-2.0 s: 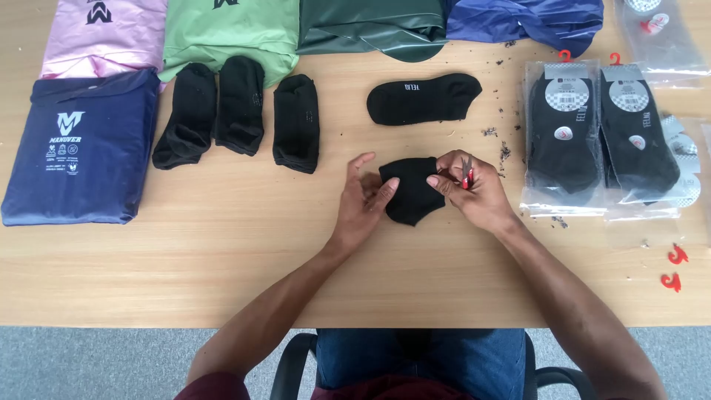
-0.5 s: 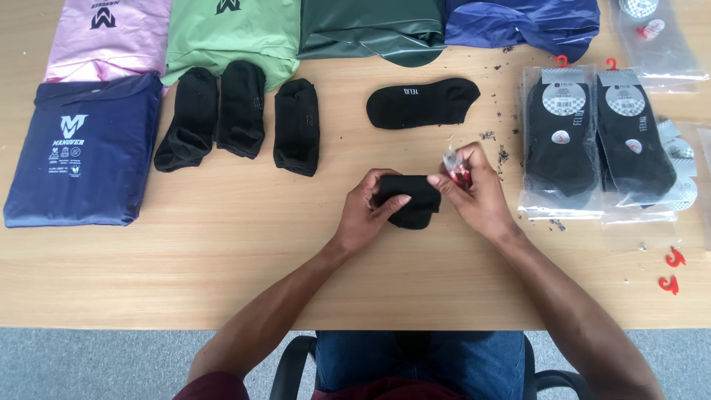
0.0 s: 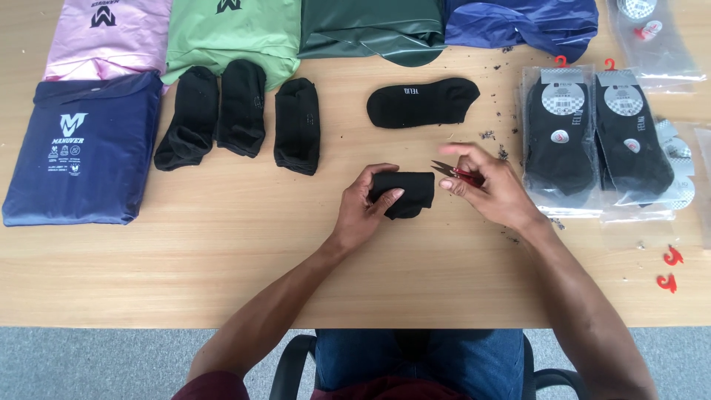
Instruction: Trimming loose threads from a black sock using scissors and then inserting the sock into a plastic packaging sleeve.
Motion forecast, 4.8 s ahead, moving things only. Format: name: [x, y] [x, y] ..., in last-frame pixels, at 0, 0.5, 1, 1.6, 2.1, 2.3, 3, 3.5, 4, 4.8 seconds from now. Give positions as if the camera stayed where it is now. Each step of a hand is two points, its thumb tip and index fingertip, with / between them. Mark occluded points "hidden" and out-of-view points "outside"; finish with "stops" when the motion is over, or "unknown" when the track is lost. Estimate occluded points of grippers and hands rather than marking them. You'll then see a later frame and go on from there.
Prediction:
black ankle sock: [403, 192] [405, 196] [407, 199] [410, 201] [410, 203] [410, 203] [412, 206] [414, 208] [415, 210] [418, 215]
red-handled thread snips: [459, 173] [457, 183] [454, 185] [451, 187] [445, 189] [443, 190] [443, 191] [439, 192] [436, 194] [433, 194]
left hand: [397, 190]/[393, 168] [398, 195]/[391, 169] [401, 199]/[392, 173] [404, 202]/[395, 174] [406, 203]/[398, 175] [407, 204]/[398, 175] [410, 206]/[402, 178] [412, 209]/[405, 180] [413, 210]/[407, 181] [421, 211]/[417, 196]
right hand: [441, 184]/[440, 150] [440, 197]/[439, 181] [437, 202]/[437, 183] [433, 204]/[433, 186] [431, 204]/[428, 187] [430, 205]/[427, 186] [425, 205]/[427, 187] [421, 209]/[422, 191] [419, 210]/[418, 189] [416, 208]/[415, 193]

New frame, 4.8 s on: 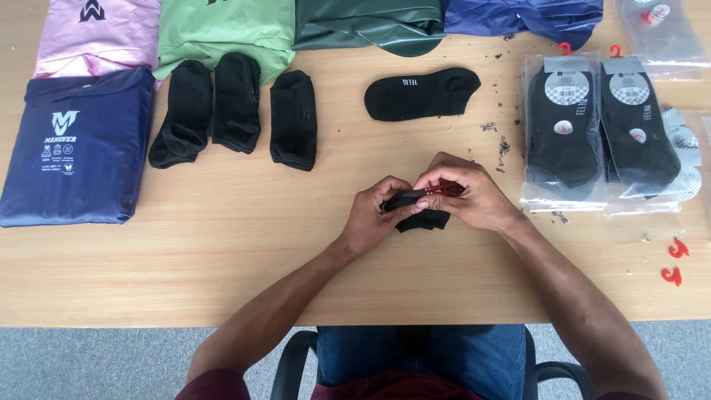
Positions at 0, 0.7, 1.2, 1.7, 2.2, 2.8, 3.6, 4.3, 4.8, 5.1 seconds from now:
black ankle sock: [418, 211] [413, 203] [415, 205] [412, 197] [422, 182] [413, 175] [409, 187] [404, 180] [412, 187] [407, 190]
red-handled thread snips: [433, 190] [438, 182] [437, 182] [460, 151] [472, 160] [480, 155] [467, 185] [470, 182] [479, 168] [478, 166]
left hand: [421, 207]/[416, 192] [413, 197]/[413, 185] [414, 199]/[414, 187] [404, 190]/[403, 167] [372, 169]/[362, 187] [389, 183]/[381, 175] [388, 189]/[371, 154] [410, 200]/[389, 152] [399, 186]/[397, 184] [397, 193]/[392, 182]
right hand: [416, 204]/[414, 189] [421, 199]/[420, 176] [419, 197]/[420, 176] [462, 147]/[449, 164] [441, 168]/[465, 172] [439, 172]/[468, 164] [425, 195]/[459, 185] [427, 186]/[463, 187] [436, 175]/[469, 179] [438, 173]/[465, 175]

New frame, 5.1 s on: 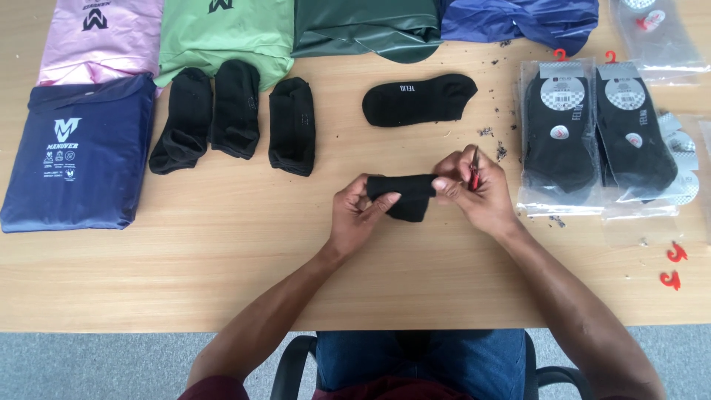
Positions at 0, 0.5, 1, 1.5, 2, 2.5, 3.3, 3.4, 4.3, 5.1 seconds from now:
black ankle sock: [404, 196] [401, 196] [406, 203] [407, 206] [408, 207] [408, 208] [410, 215] [410, 215] [410, 218] [411, 221]
red-handled thread snips: [474, 171] [460, 173] [453, 188] [451, 189] [448, 191] [444, 190] [440, 193] [440, 195] [437, 201] [437, 201]
left hand: [394, 198]/[390, 187] [385, 194]/[385, 190] [394, 196]/[394, 193] [397, 198]/[399, 191] [400, 198]/[402, 192] [402, 201]/[405, 192] [413, 210]/[411, 203] [413, 211]/[411, 204] [414, 213]/[412, 208] [416, 214]/[416, 204]
right hand: [435, 179]/[462, 180] [446, 180]/[448, 167] [437, 200]/[437, 184] [437, 202]/[435, 187] [432, 205]/[431, 190] [429, 202]/[428, 189] [421, 210]/[423, 190] [418, 213]/[420, 192] [420, 211]/[421, 199] [414, 215]/[417, 198]

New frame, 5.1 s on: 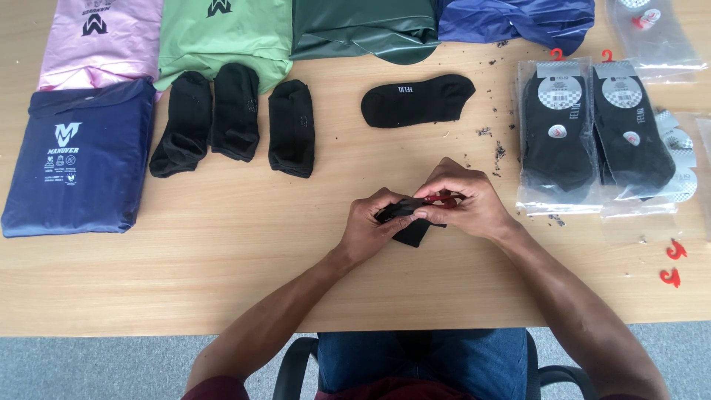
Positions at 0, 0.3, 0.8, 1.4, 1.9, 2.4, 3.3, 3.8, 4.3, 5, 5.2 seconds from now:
black ankle sock: [410, 221] [410, 222] [399, 196] [406, 190] [408, 188] [404, 195] [405, 213] [405, 210] [405, 216] stops
red-handled thread snips: [435, 200] [437, 199] [457, 160] [469, 155] [466, 160] [462, 166] [457, 190] [439, 183] [437, 189] stops
left hand: [415, 214]/[415, 203] [416, 214]/[415, 206] [381, 181]/[391, 186] [373, 180]/[385, 171] [397, 189]/[377, 163] [395, 195]/[375, 158] [411, 205]/[402, 166] [393, 191]/[392, 186] [398, 198]/[397, 191] stops
right hand: [413, 214]/[416, 198] [415, 209]/[417, 197] [451, 150]/[438, 183] [437, 169]/[455, 174] [439, 171]/[456, 176] [428, 177]/[447, 183] [415, 199]/[446, 204] [430, 174]/[425, 177] [417, 193]/[422, 188] stops

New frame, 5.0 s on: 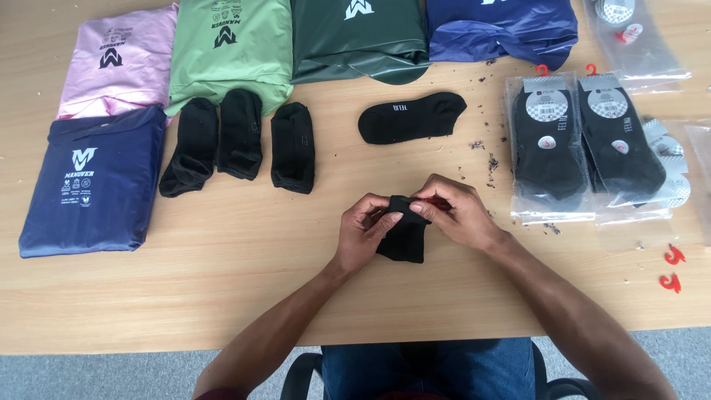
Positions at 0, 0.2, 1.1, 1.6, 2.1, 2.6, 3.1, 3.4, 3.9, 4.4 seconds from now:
black ankle sock: [402, 230] [404, 231] [402, 231] [403, 233] [404, 237] [399, 224] [410, 225] [411, 227] [399, 242] [408, 249]
left hand: [398, 213]/[398, 205] [397, 213]/[398, 205] [392, 209]/[393, 206] [397, 212]/[398, 207] [400, 214]/[399, 208] [380, 202]/[371, 183] [397, 212]/[386, 171] [399, 214]/[386, 173] [402, 210]/[403, 199] [400, 213]/[396, 214]
right hand: [412, 207]/[416, 202] [413, 205]/[416, 204] [410, 206]/[414, 205] [407, 213]/[413, 207] [409, 211]/[414, 206] [425, 195]/[429, 201] [406, 205]/[409, 183] [417, 196]/[417, 180] [415, 200]/[411, 194] [411, 200]/[415, 192]

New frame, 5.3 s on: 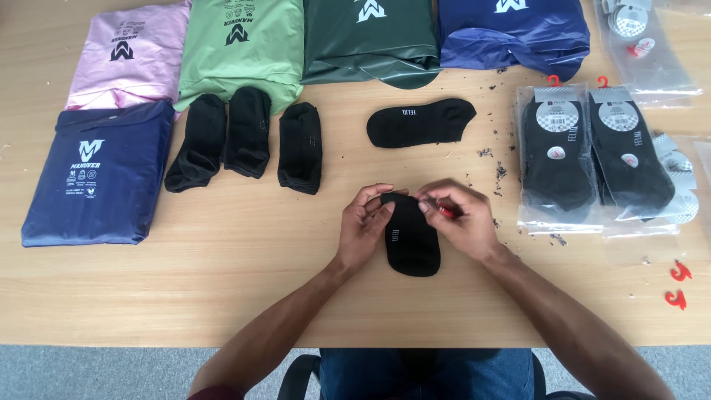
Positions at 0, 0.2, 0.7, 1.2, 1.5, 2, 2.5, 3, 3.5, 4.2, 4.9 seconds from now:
black ankle sock: [411, 236] [414, 238] [412, 239] [409, 244] [409, 248] [411, 252] [405, 234] [405, 239] [425, 214] [395, 201] [391, 199]
red-handled thread snips: [441, 208] [436, 206] [434, 206] [435, 206] [438, 208] [437, 210] [450, 191] [449, 201] [499, 171] [487, 176] [441, 190]
left hand: [392, 205]/[394, 185] [395, 211]/[390, 190] [402, 211]/[403, 201] [407, 216]/[407, 207] [412, 219]/[413, 209] [414, 221]/[414, 212] [398, 206]/[389, 182] [406, 217]/[403, 188] [402, 211]/[406, 215] [366, 196]/[367, 169] [348, 181]/[335, 147]
right hand: [420, 206]/[421, 199] [417, 211]/[421, 199] [415, 209]/[413, 197] [416, 211]/[416, 201] [416, 210]/[415, 205] [414, 212]/[413, 208] [437, 189]/[437, 201] [421, 204]/[453, 206] [470, 164]/[489, 183] [460, 171]/[482, 185] [436, 214]/[438, 189]

